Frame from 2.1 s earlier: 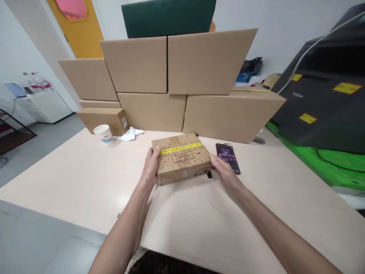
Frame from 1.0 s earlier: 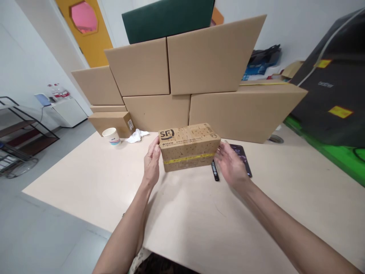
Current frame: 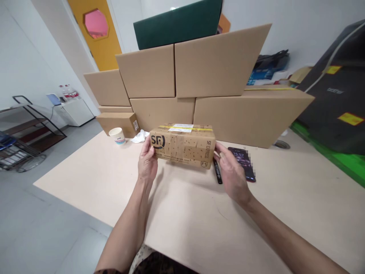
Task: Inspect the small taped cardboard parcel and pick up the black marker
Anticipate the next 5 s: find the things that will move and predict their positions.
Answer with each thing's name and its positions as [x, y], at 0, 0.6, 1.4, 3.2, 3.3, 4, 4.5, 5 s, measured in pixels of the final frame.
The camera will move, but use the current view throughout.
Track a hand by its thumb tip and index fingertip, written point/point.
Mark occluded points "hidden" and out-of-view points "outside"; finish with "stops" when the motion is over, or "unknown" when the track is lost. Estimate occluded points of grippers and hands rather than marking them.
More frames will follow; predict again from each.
small cardboard parcel with yellow tape: [182, 145] [182, 141] [190, 152] [195, 159] [194, 160] [192, 163] [201, 158] [199, 157]
left hand: [156, 146]/[152, 136] [158, 148]/[162, 137] [149, 141]/[163, 140] [169, 154]/[164, 135] [166, 150]/[162, 136] [158, 142]/[173, 145] [155, 156]/[164, 138] [170, 158]/[175, 147]

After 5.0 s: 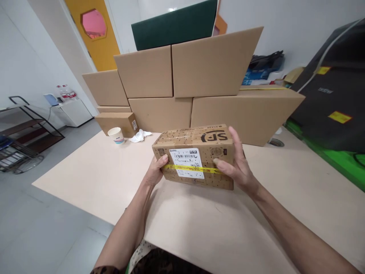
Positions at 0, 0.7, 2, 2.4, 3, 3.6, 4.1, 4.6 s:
small cardboard parcel with yellow tape: [196, 155] [193, 155] [192, 156] [195, 164] [197, 158] [191, 160] [194, 161] [193, 154]
left hand: [168, 156]/[173, 146] [165, 157]/[161, 136] [155, 146]/[161, 137] [168, 154]/[164, 135] [165, 154]/[168, 141] [190, 180]/[173, 143] [187, 185]/[165, 139] [183, 180]/[162, 136]
right hand: [214, 161]/[227, 125] [210, 173]/[222, 131] [230, 148]/[214, 138] [213, 149]/[210, 139] [233, 146]/[224, 131] [198, 179]/[202, 145] unknown

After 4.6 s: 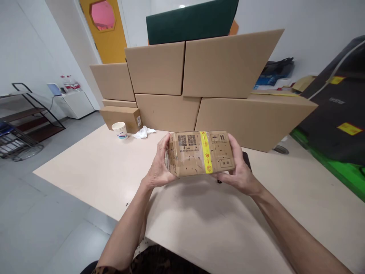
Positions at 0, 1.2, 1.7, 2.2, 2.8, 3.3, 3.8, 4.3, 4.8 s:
small cardboard parcel with yellow tape: [200, 154] [209, 150] [199, 148] [200, 149] [197, 151] [203, 146] [190, 147] [194, 141] [196, 139]
left hand: [187, 179]/[170, 134] [181, 175]/[161, 130] [181, 170]/[162, 131] [183, 169]/[165, 133] [159, 139]/[172, 143] [170, 146]/[176, 152] unknown
right hand: [209, 174]/[226, 133] [225, 177]/[253, 129] [217, 164]/[222, 133] [229, 146]/[217, 137] [240, 146]/[219, 138] [229, 134]/[223, 141] [219, 136]/[208, 140] [227, 133]/[216, 133] [230, 132]/[218, 133]

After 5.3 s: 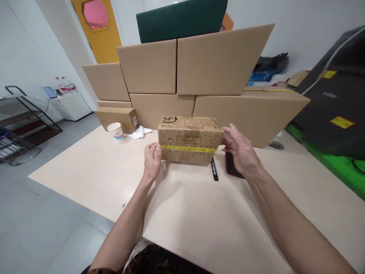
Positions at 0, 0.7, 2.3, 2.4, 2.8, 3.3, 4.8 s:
small cardboard parcel with yellow tape: [190, 140] [192, 150] [187, 151] [186, 151] [185, 151] [184, 150] [188, 153]
black marker: [214, 169] [214, 169] [214, 169] [214, 169] [214, 169] [210, 170] [241, 174]
left hand: [158, 145]/[164, 146] [166, 148]/[168, 141] unknown
right hand: [230, 126]/[218, 129] [228, 126]/[220, 128] [197, 173]/[190, 145] [205, 162]/[200, 139] [217, 152]/[211, 150] [215, 166]/[211, 168] [229, 172]/[222, 169]

